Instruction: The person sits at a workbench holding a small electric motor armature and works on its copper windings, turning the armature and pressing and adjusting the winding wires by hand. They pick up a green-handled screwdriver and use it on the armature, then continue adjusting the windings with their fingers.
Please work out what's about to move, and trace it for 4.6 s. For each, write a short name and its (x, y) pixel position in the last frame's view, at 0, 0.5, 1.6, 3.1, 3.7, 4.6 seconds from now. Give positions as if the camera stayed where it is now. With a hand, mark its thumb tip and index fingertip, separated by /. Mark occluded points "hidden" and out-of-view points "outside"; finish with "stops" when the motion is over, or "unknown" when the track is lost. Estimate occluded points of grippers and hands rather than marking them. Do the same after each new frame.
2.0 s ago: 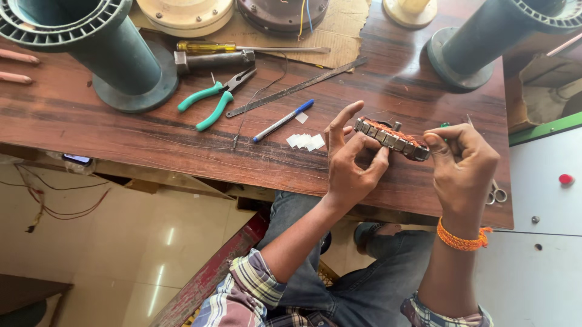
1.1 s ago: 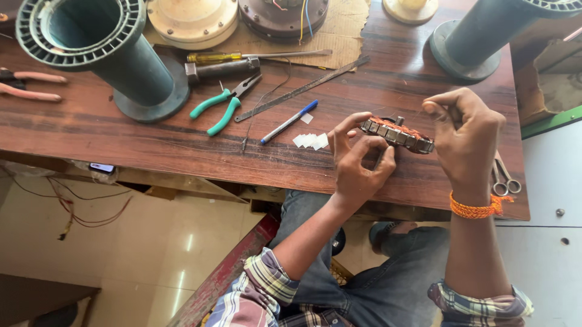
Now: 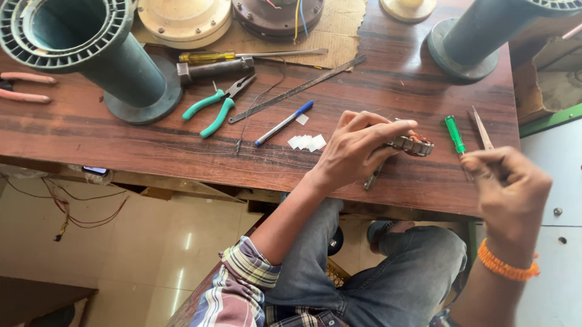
motor armature with copper windings: (398, 141) (407, 141) (410, 144) (407, 146) (414, 144) (409, 145)
left hand: (398, 154)/(411, 120) (403, 152)/(415, 132) (404, 157)/(417, 131) (402, 162)/(391, 160) (409, 160)/(415, 142) (403, 161)/(393, 159)
right hand: (466, 158)/(468, 159) (439, 175)/(443, 174) (403, 188)/(402, 182) (443, 126)/(450, 125) (424, 168)/(424, 165) (424, 137)/(428, 134)

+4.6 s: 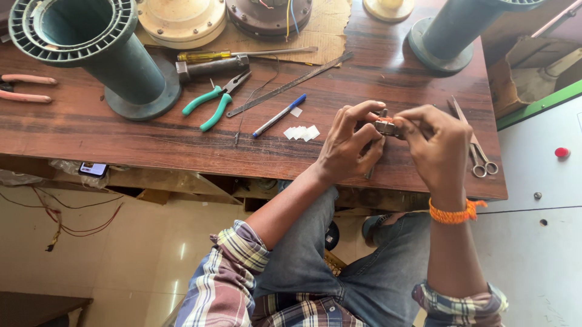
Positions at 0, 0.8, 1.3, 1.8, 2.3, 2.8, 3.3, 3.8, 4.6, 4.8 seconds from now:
left hand: (382, 141)/(373, 139) (381, 145)/(374, 141) (386, 141)/(394, 123) (386, 153)/(395, 145) (383, 142)/(372, 141) (385, 144)/(378, 142) (390, 146)/(394, 115) (385, 153)/(397, 147) (381, 141)/(372, 143) (381, 142)/(370, 145)
right hand: (399, 118)/(403, 116) (413, 110)/(417, 109) (408, 142)/(413, 142) (386, 160)/(390, 163) (405, 125)/(407, 123) (411, 108)/(413, 108) (409, 150)/(412, 152) (386, 160)/(392, 163) (390, 111)/(394, 111) (400, 114)/(405, 114)

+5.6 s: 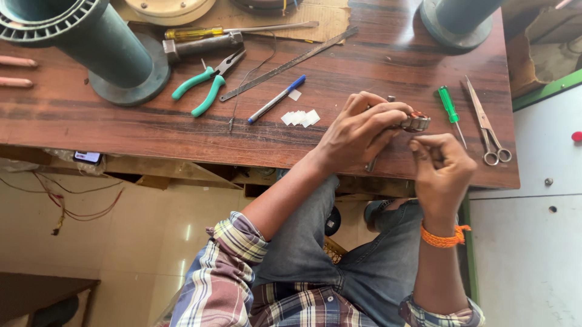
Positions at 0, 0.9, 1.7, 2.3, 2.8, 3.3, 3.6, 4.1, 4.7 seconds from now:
left hand: (398, 132)/(402, 113) (393, 130)/(380, 128) (392, 136)/(386, 131) (384, 131)/(378, 130) (394, 136)/(403, 108) (390, 133)/(400, 106) (392, 133)/(404, 110) (391, 132)/(402, 112) (389, 129)/(402, 103)
right hand: (413, 140)/(418, 143) (406, 149)/(404, 143) (400, 149)/(404, 143) (400, 103)/(398, 99) (429, 118)/(439, 121) (392, 145)/(395, 145) (421, 115)/(427, 119) (409, 139)/(412, 140) (393, 143)/(392, 141)

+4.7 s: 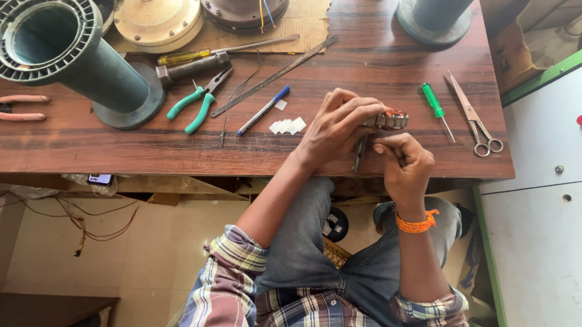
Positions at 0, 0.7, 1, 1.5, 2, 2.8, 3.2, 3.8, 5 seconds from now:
motor armature with copper windings: (376, 117) (371, 103) (370, 103) (367, 102) (372, 105) stops
left hand: (375, 131)/(384, 105) (371, 135)/(379, 123) (376, 120)/(366, 119) (370, 117)/(358, 116) (372, 124)/(374, 112) (380, 133)/(389, 121) (370, 123)/(361, 122) (370, 118)/(358, 120) (375, 122)/(378, 95)
right hand: (383, 144)/(381, 143) (387, 145)/(388, 140) (398, 126)/(402, 124) (382, 87)/(385, 84) (413, 101)/(417, 100) (384, 136)/(385, 136) (390, 129)/(395, 126) (381, 89)/(384, 89) (391, 122)/(394, 122)

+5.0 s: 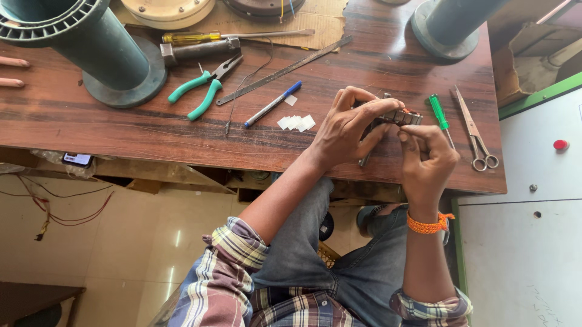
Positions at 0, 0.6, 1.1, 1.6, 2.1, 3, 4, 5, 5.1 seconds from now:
left hand: (386, 128)/(396, 101) (381, 119)/(394, 110) (381, 118)/(393, 111) (389, 136)/(404, 116) (385, 126)/(376, 125) (379, 122)/(373, 119) (385, 129)/(402, 114) (385, 124)/(372, 125) (385, 125)/(373, 124)
right hand: (402, 129)/(405, 129) (412, 129)/(415, 128) (402, 136)/(406, 131) (389, 140)/(393, 138) (395, 144)/(399, 136) (394, 94)/(396, 93) (394, 133)/(398, 135) (397, 96)/(400, 96) (397, 95)/(400, 94)

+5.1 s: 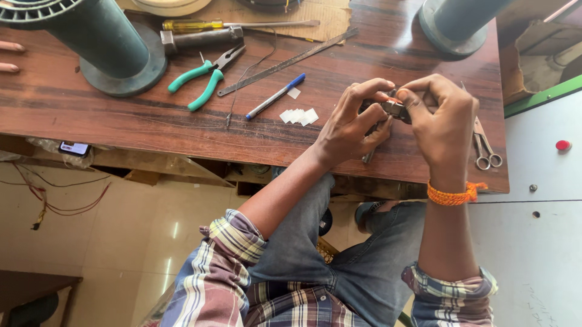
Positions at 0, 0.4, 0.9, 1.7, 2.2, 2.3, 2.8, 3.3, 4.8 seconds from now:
left hand: (390, 122)/(378, 120) (390, 121)/(378, 121) (396, 126)/(406, 101) (387, 123)/(377, 120) (386, 121)/(380, 120) (387, 121)/(380, 119) (396, 126)/(408, 104) (395, 125)/(401, 101) (394, 124)/(395, 114)
right hand: (404, 91)/(407, 90) (426, 99)/(429, 97) (408, 129)/(409, 127) (407, 128)/(412, 125) (403, 95)/(406, 95) (406, 93)/(409, 95) (433, 104)/(436, 103) (409, 130)/(410, 127) (420, 107)/(427, 103)

